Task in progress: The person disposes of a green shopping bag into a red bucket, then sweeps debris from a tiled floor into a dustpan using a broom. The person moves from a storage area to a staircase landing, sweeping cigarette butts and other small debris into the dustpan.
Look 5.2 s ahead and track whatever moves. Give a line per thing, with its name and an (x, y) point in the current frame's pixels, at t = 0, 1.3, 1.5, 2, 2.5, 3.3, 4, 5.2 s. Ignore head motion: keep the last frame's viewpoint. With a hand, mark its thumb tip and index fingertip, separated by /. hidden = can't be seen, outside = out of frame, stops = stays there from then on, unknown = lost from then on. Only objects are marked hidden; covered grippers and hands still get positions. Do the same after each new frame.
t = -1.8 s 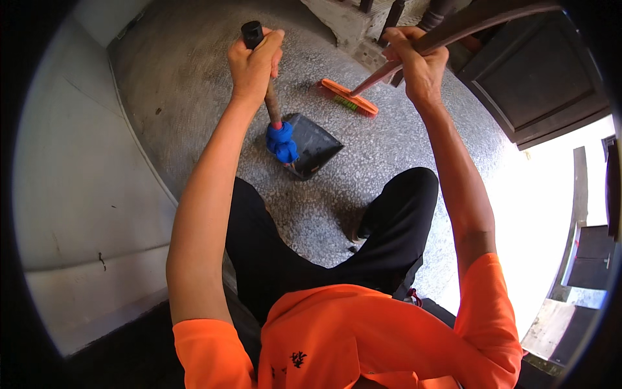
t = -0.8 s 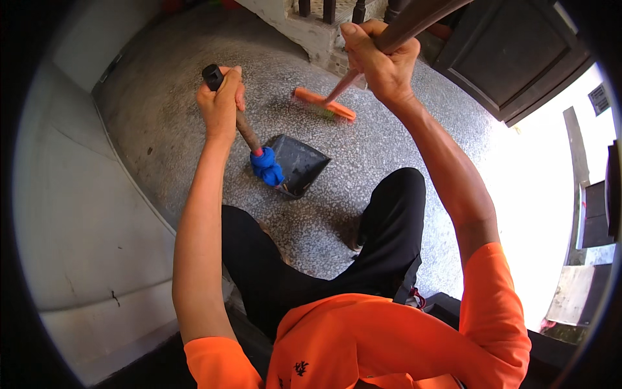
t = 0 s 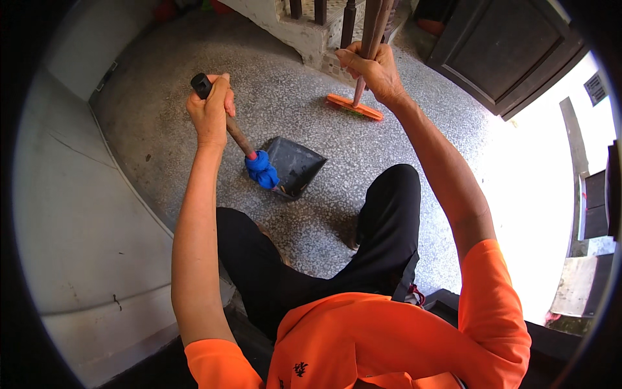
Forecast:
orange broom with long handle: (355, 106) (327, 152) (320, 166) (338, 159) (446, 74) (420, 65) (367, 114) (269, 135)
black dustpan with blue-wrapped handle: (287, 167) (286, 171) (280, 170) (289, 171) (293, 165) (290, 165) (280, 172) (275, 178)
right hand: (338, 54)/(344, 66) (341, 48)/(345, 70) (346, 55)/(350, 82) (480, 10)/(474, 35) (463, 33)/(458, 33) (407, 67)/(415, 71) (312, 40)/(339, 50) outside

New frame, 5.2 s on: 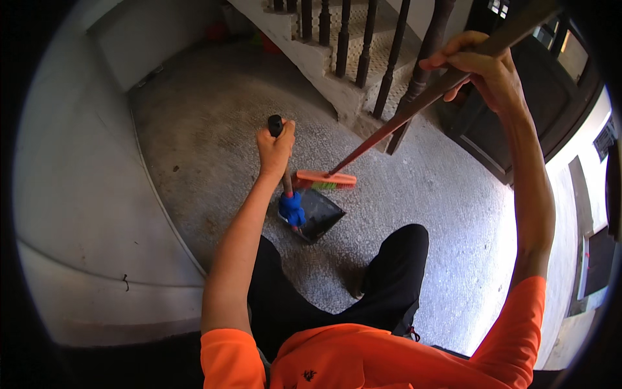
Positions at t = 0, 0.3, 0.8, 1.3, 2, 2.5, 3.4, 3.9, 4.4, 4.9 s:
orange broom with long handle: (328, 176) (290, 95) (299, 106) (318, 126) (331, 155) (323, 173) (343, 164) (389, 162) (349, 190) (331, 201)
black dustpan with blue-wrapped handle: (311, 214) (307, 208) (308, 195) (307, 203) (306, 211) (304, 213) (310, 211) (309, 210) (309, 212) (305, 216)
left hand: (292, 122)/(290, 136) (291, 124)/(290, 136) (291, 122)/(291, 132) (295, 122)/(295, 132) (295, 121)/(293, 133) (296, 122)/(293, 135) (295, 119)/(293, 131) (294, 120)/(293, 131) (295, 119)/(294, 128) (271, 120)/(269, 132)
right hand: (456, 55)/(443, 51) (365, 81)/(359, 78) (355, 142)/(356, 140) (399, 140)/(396, 134) (378, 113)/(378, 112) (362, 128)/(367, 130) (428, 96)/(424, 98) (401, 126)/(408, 129) (384, 112)/(394, 126) (422, 94)/(422, 109)

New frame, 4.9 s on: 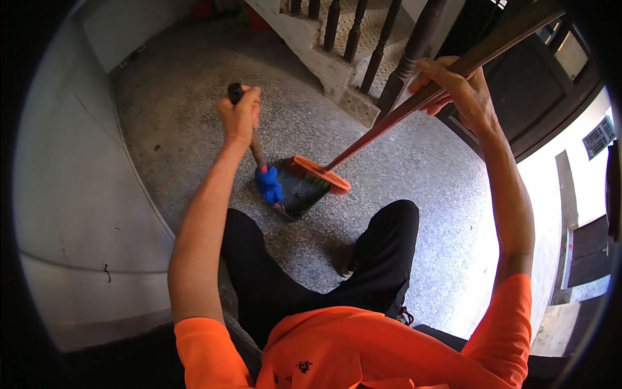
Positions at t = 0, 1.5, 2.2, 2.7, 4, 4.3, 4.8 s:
orange broom with long handle: (324, 172) (250, 184) (199, 137) (192, 203) (497, 280) (487, 263) (465, 179)
black dustpan with blue-wrapped handle: (294, 190) (241, 202) (196, 212) (192, 214) (378, 179) (384, 180) (382, 173)
left hand: (258, 88)/(255, 100) (168, 112)/(168, 120) (128, 143)/(130, 149) (128, 146)/(129, 152) (343, 74)/(339, 84) (357, 76)/(352, 86) (380, 81)/(375, 85)
right hand: (425, 63)/(422, 79) (333, 52)/(334, 61) (254, 155)/(256, 150) (324, 181)/(316, 173) (525, 206)/(522, 217) (502, 169)/(502, 171) (458, 58)/(454, 66)

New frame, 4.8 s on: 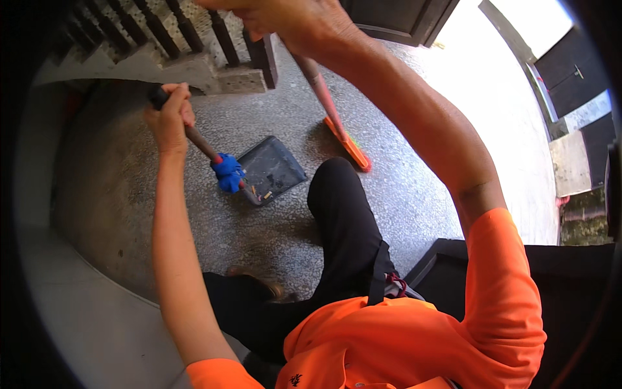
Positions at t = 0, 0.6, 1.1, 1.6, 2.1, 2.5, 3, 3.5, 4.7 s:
orange broom with long handle: (347, 143) (251, 194) (269, 111) (210, 196) (170, 322) (120, 269) (151, 233) (162, 323) (278, 136)
black dustpan with blue-wrapped handle: (263, 172) (246, 191) (219, 225) (211, 234) (210, 245) (200, 254) (195, 261) (197, 262) (192, 263)
left hand: (185, 84)/(185, 93) (165, 111)/(167, 122) (108, 181)/(113, 190) (111, 188)/(117, 195) (110, 192)/(116, 201) (96, 231)/(102, 236) (98, 230)/(105, 234) stops

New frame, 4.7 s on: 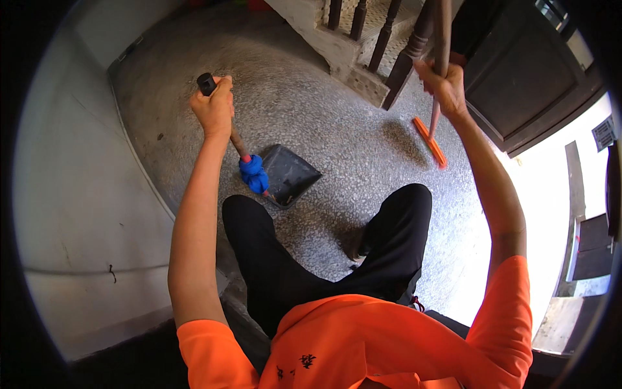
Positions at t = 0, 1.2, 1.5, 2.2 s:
orange broom with long handle: (430, 140) (284, 170) (304, 157) (394, 124)
black dustpan with blue-wrapped handle: (283, 176) (274, 180) (279, 176) (295, 163)
right hand: (415, 62)/(422, 78) (331, 29)/(346, 61) (415, 18)/(419, 41) (417, 35)/(422, 43)

